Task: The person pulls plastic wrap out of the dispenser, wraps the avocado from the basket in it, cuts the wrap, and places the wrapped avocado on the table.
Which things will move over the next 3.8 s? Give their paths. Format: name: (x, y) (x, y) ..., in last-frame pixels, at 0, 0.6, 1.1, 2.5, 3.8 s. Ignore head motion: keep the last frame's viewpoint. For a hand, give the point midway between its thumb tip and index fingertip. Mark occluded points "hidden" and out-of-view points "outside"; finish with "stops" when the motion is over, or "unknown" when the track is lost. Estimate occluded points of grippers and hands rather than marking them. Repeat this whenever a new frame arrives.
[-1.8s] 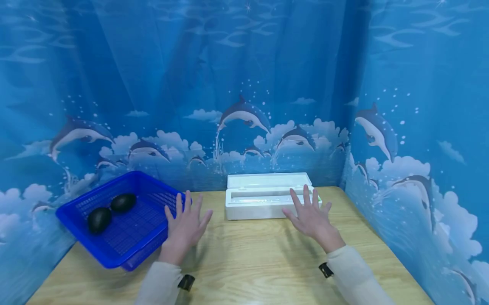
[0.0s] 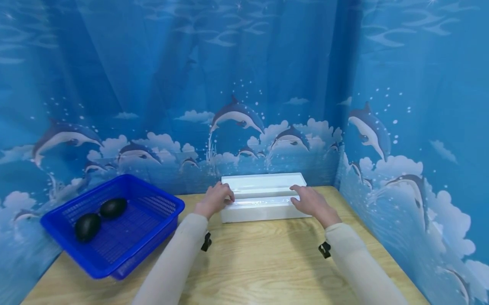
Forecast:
clear plastic wrap sheet: (263, 202) (264, 202) (264, 202) (260, 199) (264, 192)
left hand: (232, 204) (232, 202) (233, 203) (230, 189) (230, 184)
right hand: (290, 194) (290, 195) (290, 195) (288, 198) (297, 185)

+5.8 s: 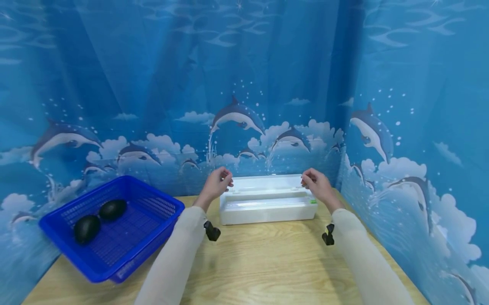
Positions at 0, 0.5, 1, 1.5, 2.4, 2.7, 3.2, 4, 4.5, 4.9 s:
clear plastic wrap sheet: (267, 191) (267, 188) (267, 183) (267, 180) (268, 176) (268, 175) (269, 173) (271, 173) (271, 182) (274, 195)
left hand: (231, 176) (230, 171) (228, 164) (228, 159) (227, 150) (226, 148) (225, 144) (224, 145) (224, 160) (230, 181)
right hand: (302, 177) (304, 170) (304, 163) (306, 158) (309, 151) (311, 148) (314, 144) (318, 146) (321, 163) (323, 183)

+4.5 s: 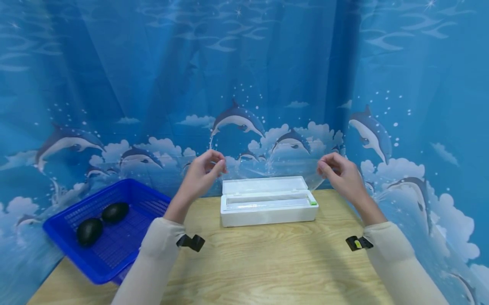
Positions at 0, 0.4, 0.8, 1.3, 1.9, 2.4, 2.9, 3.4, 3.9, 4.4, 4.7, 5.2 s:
clear plastic wrap sheet: (270, 183) (274, 196) (275, 215) (276, 234) (274, 245) (275, 249) stops
left hand: (225, 162) (230, 182) (239, 214) (239, 258) (229, 285) (232, 293) (232, 299) (231, 295) (233, 248) (223, 237) (207, 225) (175, 212)
right hand: (320, 164) (323, 184) (316, 208) (318, 247) (324, 272) (325, 278) (320, 276) (321, 277) (314, 262) (310, 228) (314, 211) (314, 204)

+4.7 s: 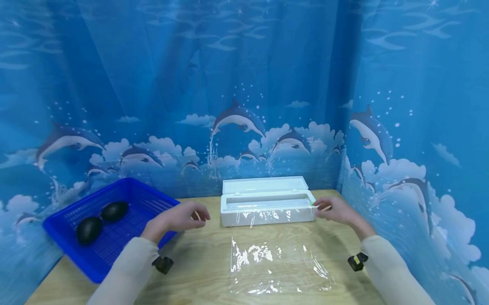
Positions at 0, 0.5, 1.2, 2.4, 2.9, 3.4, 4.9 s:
dark avocado: (89, 230) (89, 230) (89, 230) hidden hidden (108, 223) (155, 192)
left hand: (207, 224) (175, 212) (112, 206) unknown
right hand: (314, 211) (314, 204) (309, 200) stops

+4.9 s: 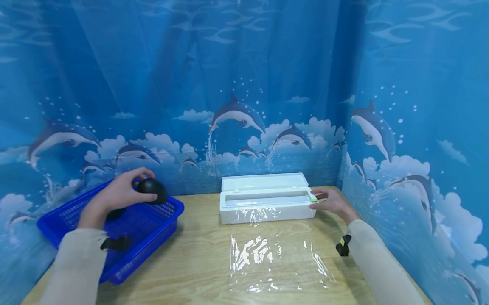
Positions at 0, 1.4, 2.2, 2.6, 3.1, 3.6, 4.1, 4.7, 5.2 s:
dark avocado: (152, 191) (202, 207) (227, 218) (235, 222) (257, 229) (270, 238) (279, 241) stops
left hand: (156, 188) (205, 204) (228, 216) (237, 221) (257, 226) (272, 235) (280, 239) stops

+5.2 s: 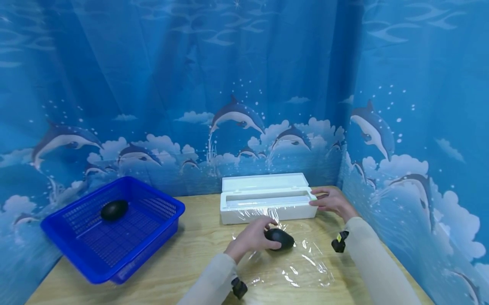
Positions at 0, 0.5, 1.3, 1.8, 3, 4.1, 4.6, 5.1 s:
left hand: (279, 237) (279, 239) (275, 238) (265, 237) (256, 289) (256, 266) (255, 254) (253, 249)
right hand: (310, 198) (310, 198) (310, 199) (310, 198) (289, 227) (278, 250) (290, 260) (304, 256)

